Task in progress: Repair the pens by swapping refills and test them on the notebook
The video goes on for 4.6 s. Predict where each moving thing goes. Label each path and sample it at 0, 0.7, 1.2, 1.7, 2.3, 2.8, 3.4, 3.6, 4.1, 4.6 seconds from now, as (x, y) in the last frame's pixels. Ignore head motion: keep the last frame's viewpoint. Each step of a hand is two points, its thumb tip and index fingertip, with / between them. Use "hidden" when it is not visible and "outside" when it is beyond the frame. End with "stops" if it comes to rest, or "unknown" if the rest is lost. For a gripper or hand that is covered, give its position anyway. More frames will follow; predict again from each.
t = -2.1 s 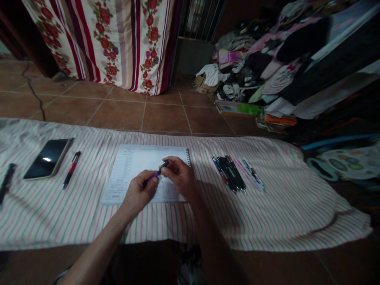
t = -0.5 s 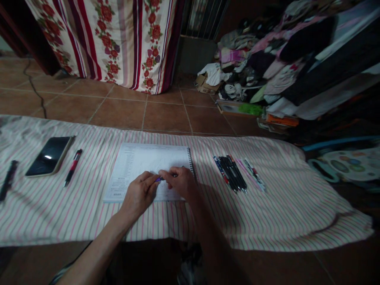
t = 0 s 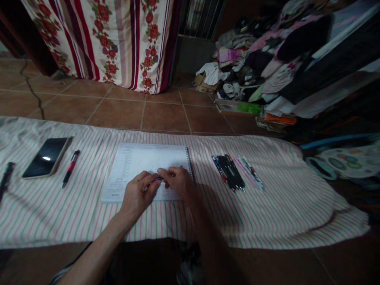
purple pen with black grip: (158, 178) (157, 172) (155, 175) (155, 176) (154, 175) (158, 176) outside hidden hidden hidden
right hand: (159, 169)/(165, 183) (160, 171)/(159, 168) (159, 167)/(165, 172) (157, 165)/(171, 176) (156, 170)/(156, 168) (153, 175)/(162, 179) outside unknown

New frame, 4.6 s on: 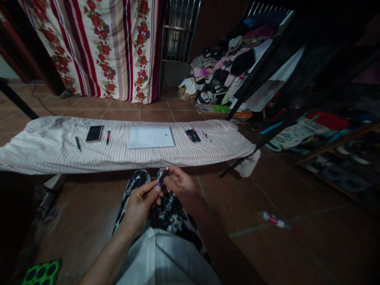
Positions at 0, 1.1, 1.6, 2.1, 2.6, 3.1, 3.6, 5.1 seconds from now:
purple pen with black grip: (159, 184) (160, 191) (160, 189) (159, 189) (159, 189) (159, 190) (159, 188) (158, 173)
left hand: (163, 187)/(164, 182) (165, 195)/(166, 194) (164, 194)/(165, 191) (164, 193)/(165, 191) (164, 193)/(165, 195) (163, 193)/(164, 197) (163, 190)/(164, 193) (162, 171)/(162, 181)
right hand: (162, 177)/(161, 173) (164, 184)/(161, 182) (163, 183)/(160, 182) (162, 183)/(158, 180) (161, 184)/(158, 181) (162, 186)/(158, 184) (162, 183)/(158, 183) (165, 163)/(162, 164)

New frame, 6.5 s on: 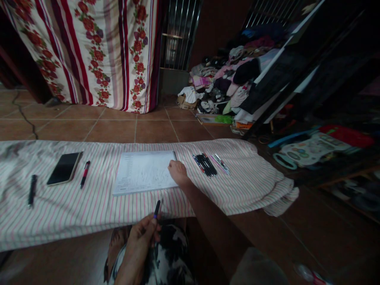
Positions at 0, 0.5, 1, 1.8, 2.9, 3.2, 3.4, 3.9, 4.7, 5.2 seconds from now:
purple pen with black grip: (156, 215) (151, 224) (151, 266) outside outside outside outside outside outside outside
small metal pen tip cone: hidden (165, 174) (170, 227) outside hidden hidden hidden outside hidden hidden
left hand: (160, 217)/(162, 222) (156, 228)/(158, 230) outside/(159, 263) outside outside outside outside outside outside outside
right hand: (171, 167)/(169, 167) (167, 177)/(164, 176) (172, 233)/(167, 218) outside/(165, 264) outside outside outside outside/(172, 284) outside outside

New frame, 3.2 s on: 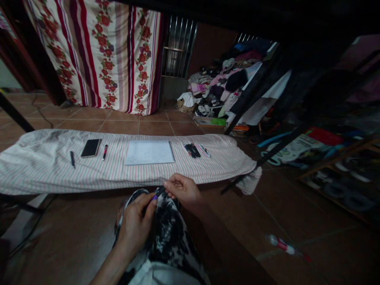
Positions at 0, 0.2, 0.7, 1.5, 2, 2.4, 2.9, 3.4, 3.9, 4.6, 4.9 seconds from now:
left hand: (156, 200)/(160, 195) (156, 202)/(160, 197) (155, 201)/(158, 197) (156, 203)/(159, 199) (155, 203)/(159, 201) (156, 203)/(160, 202) (158, 204)/(161, 203) (159, 203)/(161, 203) (159, 204)/(162, 204) (158, 202)/(160, 199) (163, 200)/(164, 202)
right hand: (162, 184)/(167, 188) (163, 183)/(169, 193) (169, 180)/(163, 181) (164, 187)/(161, 184) (163, 187)/(163, 189) (165, 186)/(163, 187) (166, 185)/(161, 184) (166, 185)/(163, 186) (166, 185)/(164, 185) (165, 183)/(162, 184) (164, 185)/(164, 175)

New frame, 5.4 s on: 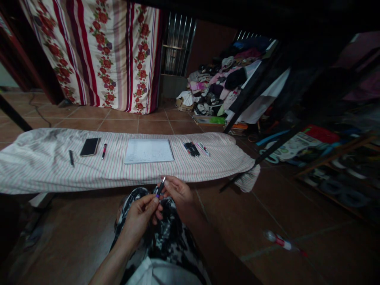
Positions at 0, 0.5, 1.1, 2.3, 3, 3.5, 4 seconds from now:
purple pen with black grip: (158, 195) (158, 196) (156, 204) (161, 148) (152, 147) stops
left hand: (163, 198)/(164, 205) (162, 198)/(163, 201) (163, 192)/(163, 205) (151, 164)/(153, 160) stops
right hand: (164, 181)/(160, 178) (165, 180)/(160, 180) (164, 191)/(155, 185) (152, 147)/(151, 148) (145, 146)/(144, 148) (143, 147)/(142, 149) (145, 146)/(145, 146)

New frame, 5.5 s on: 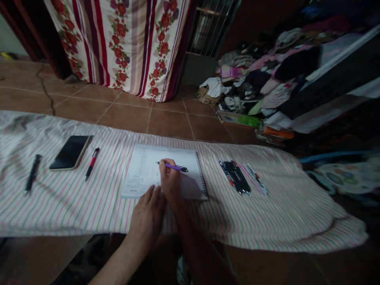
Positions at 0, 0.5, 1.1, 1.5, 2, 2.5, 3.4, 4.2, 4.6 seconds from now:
purple pen with black grip: (173, 166) (201, 162) (244, 168) (248, 171) (243, 171) (241, 173) stops
right hand: (163, 162)/(160, 163) (192, 160)/(187, 161) (244, 177)/(242, 173) (250, 180)/(249, 178) (248, 179)/(246, 177) (248, 180)/(245, 179) (256, 179)/(251, 182) (261, 177)/(268, 173) (262, 177)/(263, 176)

